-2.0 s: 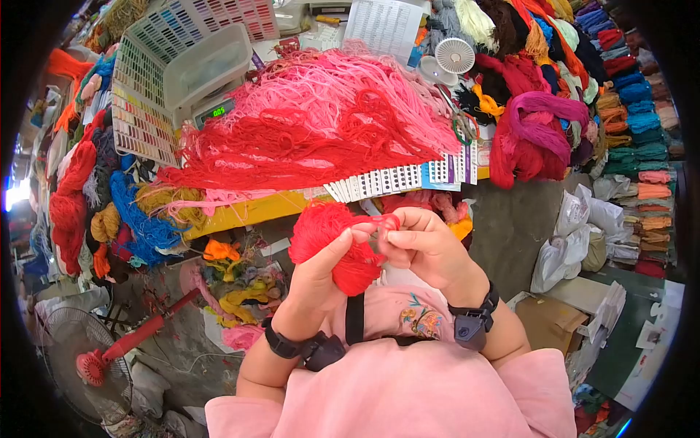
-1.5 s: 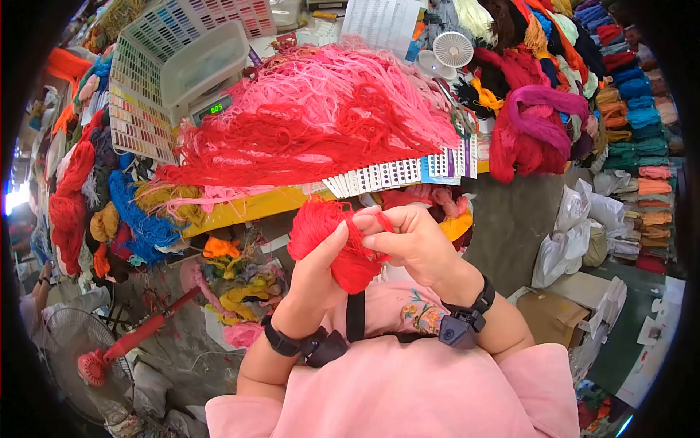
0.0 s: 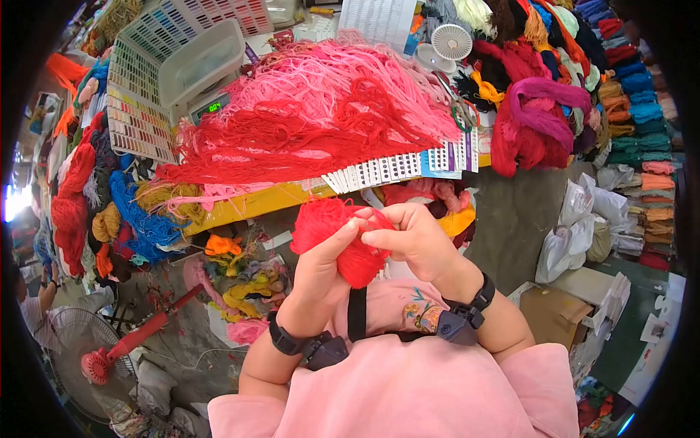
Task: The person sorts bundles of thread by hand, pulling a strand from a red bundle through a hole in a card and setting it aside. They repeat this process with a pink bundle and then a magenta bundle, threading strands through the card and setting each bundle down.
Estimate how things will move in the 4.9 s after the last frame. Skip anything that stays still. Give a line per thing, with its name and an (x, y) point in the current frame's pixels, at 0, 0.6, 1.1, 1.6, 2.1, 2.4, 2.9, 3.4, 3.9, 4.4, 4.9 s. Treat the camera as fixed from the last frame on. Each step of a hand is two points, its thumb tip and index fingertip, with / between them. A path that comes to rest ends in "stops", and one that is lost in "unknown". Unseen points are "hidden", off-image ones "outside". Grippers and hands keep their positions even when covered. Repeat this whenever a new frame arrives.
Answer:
red thread bundle: (337, 238) (337, 239) (351, 235) (349, 231) (347, 227) (345, 226) (383, 195) (281, 209) (402, 125) (431, 146) (434, 139)
red thread strand: hidden hidden hidden hidden hidden hidden (436, 220) (501, 155) (520, 139) (498, 149) (492, 151)
left hand: (349, 222)/(362, 210) (342, 219)/(366, 217) (336, 215)/(378, 201) (340, 210)/(374, 195) (367, 222)/(375, 201) (359, 215)/(364, 198) (416, 215)/(418, 225) (223, 195)/(223, 191) (409, 116)/(415, 121) (450, 153)/(449, 153) (453, 149)/(453, 151)
right hand: (370, 228)/(362, 229) (380, 229)/(369, 221) (380, 227)/(374, 230) (379, 221)/(373, 221) (378, 225)/(366, 217) (383, 213)/(374, 211) (442, 226)/(440, 228) (561, 153)/(561, 159) (487, 140)/(485, 139) (466, 151)/(469, 148) (462, 152)/(463, 145)

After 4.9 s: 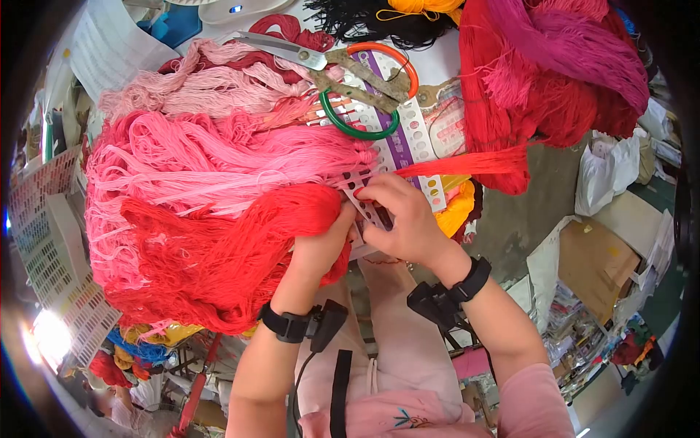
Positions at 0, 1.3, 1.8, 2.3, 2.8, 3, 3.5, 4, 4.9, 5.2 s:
red thread bundle: (293, 214) (291, 205) (211, 294) (286, 213) (169, 321) (160, 370) outside outside outside outside
red thread strand: (465, 165) (427, 167) (261, 232) (347, 200) (246, 231) hidden hidden hidden hidden hidden
white and purple card with holes: (367, 208) (373, 221) (361, 204) (354, 222) (353, 216) (351, 225) (290, 338) stops
left hand: (351, 207)/(355, 207) (327, 207)/(338, 202) (138, 252)/(147, 253) (319, 210)/(320, 212) (95, 311)/(99, 299) (118, 403)/(121, 408) outside outside outside outside
right hand: (367, 224)/(367, 196) (379, 207)/(368, 191) (357, 214)/(354, 203) (359, 209)/(354, 189) (346, 216)/(339, 189) (342, 217)/(338, 189) (214, 424)/(211, 419) outside outside outside

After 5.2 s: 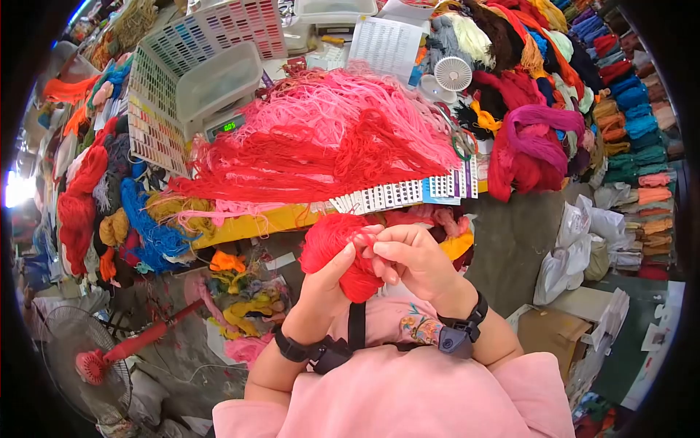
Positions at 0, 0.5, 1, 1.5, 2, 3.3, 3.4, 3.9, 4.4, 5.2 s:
red thread bundle: (339, 252) (331, 250) (332, 249) (329, 249) (330, 247) (340, 250) (342, 248) (347, 245) (347, 238) (361, 217)
left hand: (355, 251)/(377, 236) (351, 235)/(365, 228) (337, 227)/(358, 222) (328, 226)/(362, 218) (340, 240)/(362, 231) (323, 232)/(367, 222) (323, 230)/(365, 217) (342, 232)/(373, 213) (360, 231)/(370, 213) (374, 206)/(377, 190)
right hand: (377, 250)/(372, 255) (373, 239)/(365, 242) (374, 233)/(363, 237) (360, 255)/(348, 241) (370, 246)/(368, 247) (385, 237)/(372, 230) (379, 233)/(367, 228) (368, 238)/(363, 241) (373, 228)/(363, 221) (387, 206)/(378, 203)

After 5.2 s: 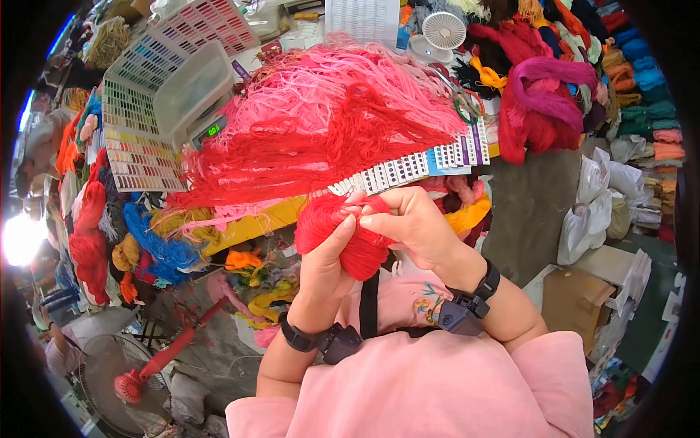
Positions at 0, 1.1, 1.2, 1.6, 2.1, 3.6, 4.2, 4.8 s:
red thread bundle: (339, 232) (382, 183) (388, 183) (338, 175) (340, 155) (444, 127) (452, 127) (399, 144)
red thread strand: hidden (431, 151) (453, 168) (508, 109) (558, 131) (507, 140) (497, 134) (436, 128)
left hand: (351, 219)/(358, 194) (368, 169)/(379, 174) (400, 174)/(408, 181) (286, 146)/(287, 150) (299, 101)/(320, 99) (456, 134)/(456, 135) (462, 133)/(464, 137) (376, 93)/(379, 91)
right hand: (367, 217)/(356, 214) (434, 173)/(432, 173) (449, 182)/(449, 184) (550, 121)/(541, 118) (576, 131)/(572, 129) (475, 148)/(474, 139) (478, 142)/(474, 136) (472, 144)/(471, 139)

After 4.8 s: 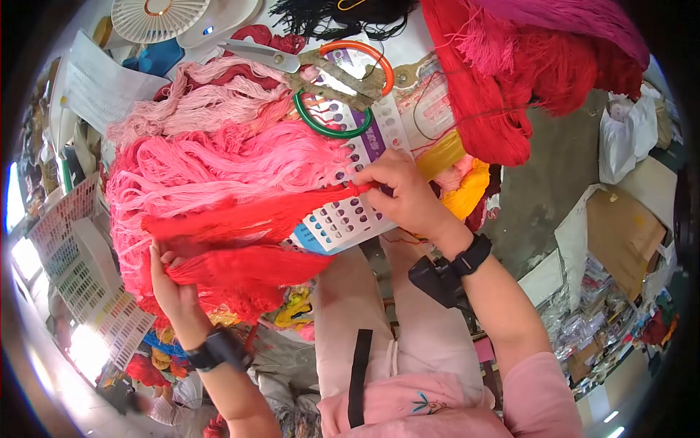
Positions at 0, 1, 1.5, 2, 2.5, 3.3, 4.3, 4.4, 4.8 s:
red thread bundle: (235, 272) (232, 360) (275, 397) (264, 426) (263, 395) (232, 433) hidden hidden hidden
red thread strand: (268, 214) (204, 280) hidden hidden hidden hidden hidden hidden hidden
white and purple card with holes: (352, 203) (368, 193) stops
left hand: (153, 245)/(156, 231) (258, 396)/(263, 397) (275, 395)/(280, 395) outside/(242, 412) (261, 395)/(263, 387) outside (216, 420)/(221, 411) (216, 395)/(219, 386) (274, 330)/(275, 321)
right hand: (370, 192)/(363, 182) (288, 332)/(238, 315) (300, 424)/(301, 419) (289, 427)/(290, 421) (282, 414)/(274, 397) (243, 415)/(247, 405) unknown

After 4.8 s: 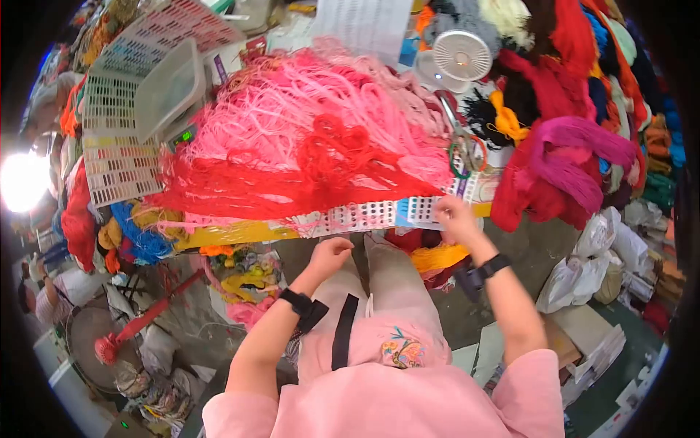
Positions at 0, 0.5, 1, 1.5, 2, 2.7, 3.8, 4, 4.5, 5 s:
loose pink thread strands: hidden (326, 226) (229, 192) hidden hidden hidden hidden hidden hidden hidden
left hand: (349, 252)/(351, 247) (349, 231)/(354, 224) (195, 182)/(200, 175) (320, 211)/(333, 202) (225, 203)/(229, 191) (279, 259)/(276, 257) (188, 210)/(188, 210) (201, 191)/(203, 191) (237, 222)/(234, 223) (281, 233)/(279, 236)
right hand: (438, 213)/(438, 209) (394, 237)/(393, 230) (398, 245)/(399, 236) (369, 243)/(362, 222) (348, 239)/(342, 217) (318, 251)/(309, 238) (322, 243)/(312, 231) (319, 243)/(310, 232) (313, 239)/(309, 234) (330, 225)/(325, 221)

